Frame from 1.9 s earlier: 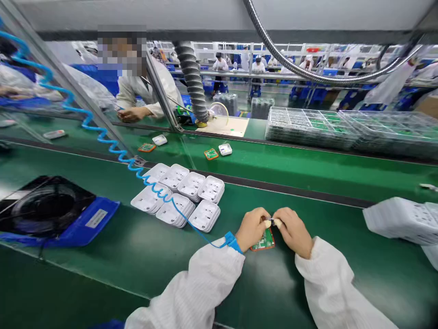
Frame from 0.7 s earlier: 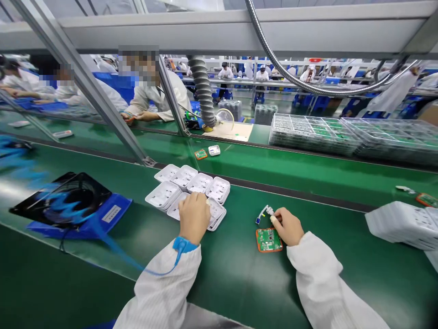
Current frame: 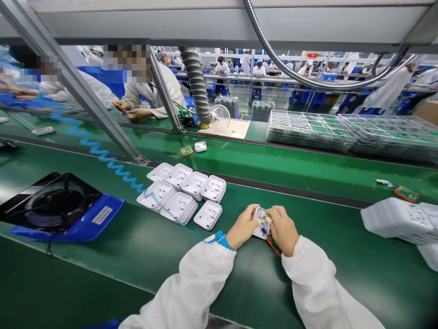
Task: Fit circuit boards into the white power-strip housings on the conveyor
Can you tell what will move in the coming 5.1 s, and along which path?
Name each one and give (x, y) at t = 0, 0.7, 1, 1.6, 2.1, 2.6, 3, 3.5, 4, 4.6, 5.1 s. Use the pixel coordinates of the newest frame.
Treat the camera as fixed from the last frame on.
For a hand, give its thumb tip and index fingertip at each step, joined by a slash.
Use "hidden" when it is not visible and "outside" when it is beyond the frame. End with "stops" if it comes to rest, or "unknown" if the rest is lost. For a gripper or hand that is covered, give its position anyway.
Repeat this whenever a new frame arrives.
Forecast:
green circuit board with orange rim: (274, 243) (284, 233) (287, 229) (286, 229) hidden hidden hidden hidden (268, 249) (266, 235) (265, 239)
white plastic housing: (261, 223) (258, 223) (261, 224) (259, 225) (257, 220) (257, 221) (258, 222) (259, 223) (259, 225) (252, 218) (252, 220)
left hand: (257, 224)/(262, 207) (254, 213)/(256, 211) (257, 214)/(259, 213) (255, 214)/(258, 213) (250, 210)/(254, 208) (252, 212)/(256, 207) (253, 211)/(257, 207) (255, 215)/(261, 208) (257, 213)/(265, 211) (247, 208)/(253, 204) (251, 210)/(257, 206)
right hand: (274, 220)/(265, 214) (264, 222)/(262, 220) (264, 223)/(260, 225) (264, 224)/(259, 226) (262, 224)/(263, 223) (260, 223)/(265, 228) (261, 223)/(266, 219) (261, 221)/(269, 219) (263, 228)/(261, 221) (265, 220)/(265, 225) (267, 222)/(264, 227)

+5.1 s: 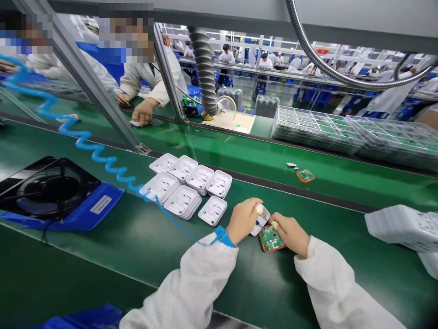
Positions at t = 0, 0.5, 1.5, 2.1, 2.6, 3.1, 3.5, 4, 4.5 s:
green circuit board with orange rim: (272, 239) (277, 241) (276, 255) (269, 240) (270, 243) (269, 243) (267, 244) (265, 244) (274, 261)
white plastic housing: (260, 219) (269, 223) (292, 233) (279, 222) (275, 222) (271, 225) (271, 225) (271, 225) (290, 237)
green circuit board with orange rim: (305, 175) (305, 175) (305, 175) (305, 175) (305, 175) (244, 158) (244, 164) (289, 202) (295, 205)
left hand: (259, 209)/(265, 205) (271, 224)/(275, 215) (286, 225)/(299, 212) (272, 257)/(276, 244) (272, 257)/(275, 244) (273, 258)/(273, 247) (274, 255)/(273, 248) (272, 265)/(269, 235) (267, 253)/(265, 228)
right hand: (274, 222)/(271, 226) (277, 225)/(274, 230) (287, 230)/(284, 217) (285, 225)/(285, 220) (281, 227)/(283, 224) (248, 169)/(256, 159) (247, 169)/(255, 160) (293, 212)/(294, 201) (290, 233)/(289, 227)

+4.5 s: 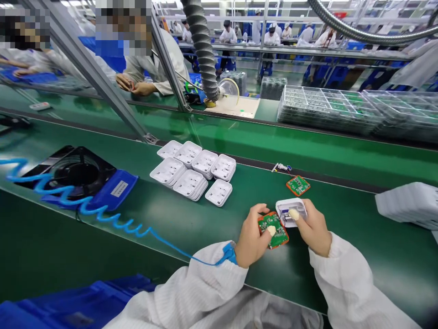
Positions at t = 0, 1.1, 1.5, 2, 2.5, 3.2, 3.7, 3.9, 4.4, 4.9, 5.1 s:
green circuit board with orange rim: (273, 230) (278, 227) (294, 162) (291, 131) stops
white plastic housing: (291, 212) (306, 214) (312, 146) (307, 137) stops
green circuit board with orange rim: (298, 186) (298, 186) (298, 186) (289, 196) (282, 228) (277, 228) (276, 229) (275, 230) (272, 229) (264, 226) (271, 235)
white plastic housing: (218, 193) (218, 193) (218, 193) (218, 193) (218, 193) (218, 193) (218, 193) (218, 193) (218, 193) (222, 192) (228, 192)
left hand: (270, 228)/(268, 206) (270, 221)/(269, 212) (264, 212)/(266, 204) (265, 212)/(269, 205) (287, 209)/(287, 207) (277, 213)/(281, 208) (277, 215)/(281, 214) (277, 215)/(281, 214) (269, 211)/(274, 212) (213, 185)/(215, 184) (218, 184)/(219, 182)
right hand: (293, 210)/(292, 205) (303, 207)/(303, 201) (313, 149)/(311, 151) (292, 191)/(290, 186) (282, 191)/(279, 192) (292, 210)/(288, 212) (289, 211)/(284, 214) (289, 211)/(284, 214) (278, 207)/(276, 213) (273, 206)/(280, 207) (271, 211)/(271, 210)

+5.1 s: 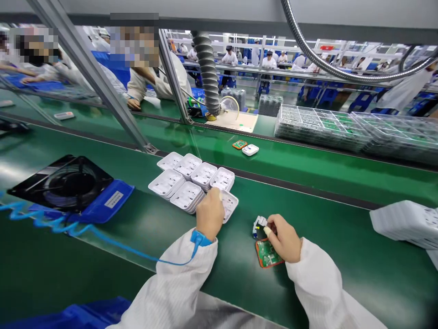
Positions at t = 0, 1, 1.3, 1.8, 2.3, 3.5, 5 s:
green circuit board with orange rim: (269, 252) (284, 247) (287, 249) (297, 226) (293, 226) hidden (259, 143)
white plastic housing: (227, 206) (268, 229) (267, 229) (267, 225) (266, 226) (264, 224) (267, 139)
left hand: (216, 198)/(218, 196) (264, 221)/(270, 215) (262, 218)/(268, 215) (263, 215)/(266, 213) (261, 216)/(266, 213) (259, 216)/(265, 209) unknown
right hand: (269, 226)/(269, 225) (272, 222)/(272, 219) (277, 219)/(275, 215) (271, 222)/(269, 225) (270, 224)/(267, 226) (268, 226)/(270, 228) (329, 172)/(333, 171)

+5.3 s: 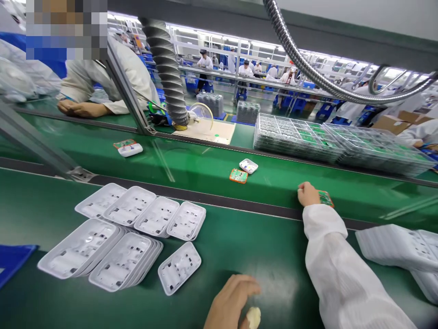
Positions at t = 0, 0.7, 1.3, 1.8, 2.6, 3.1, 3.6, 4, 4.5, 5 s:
green circuit board with orange rim: (325, 199) (264, 253) outside outside outside outside outside outside outside outside
white plastic housing: (179, 268) (179, 268) (179, 268) (179, 268) (179, 268) (179, 268) (179, 268) (199, 274) (250, 290) (249, 304)
left hand: (256, 306)/(263, 292) (251, 265)/(259, 250) (257, 280)/(251, 273) (255, 280)/(242, 277) (263, 294)/(263, 293) (260, 289)/(264, 297) (223, 273)/(230, 262) (187, 264)/(191, 263) (238, 290)/(248, 258) (243, 281)/(249, 274)
right hand: (302, 190)/(300, 188) (302, 271)/(295, 273) (290, 262)/(291, 264) (279, 266)/(280, 269) (278, 293)/(271, 293) (275, 297)/(268, 297) (277, 275)/(273, 266) (252, 270)/(254, 271) (264, 285)/(256, 277) (268, 292)/(263, 284)

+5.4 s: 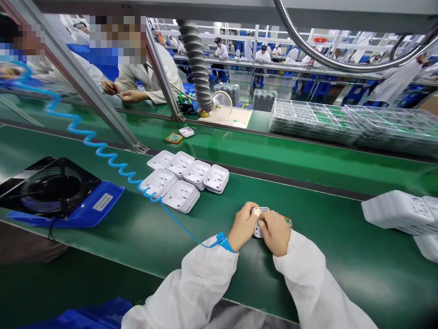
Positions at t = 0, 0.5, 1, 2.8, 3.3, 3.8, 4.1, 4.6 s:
green circuit board with orange rim: (287, 223) (285, 221) (286, 222) (271, 208) (270, 204) (268, 200) (268, 210) (269, 233)
white plastic housing: (260, 222) (260, 222) (261, 224) (243, 207) (242, 207) (241, 207) (251, 209) (252, 213)
right hand: (263, 221)/(259, 223) (265, 219)/(261, 222) (261, 222)/(257, 224) (246, 213)/(249, 218) unknown

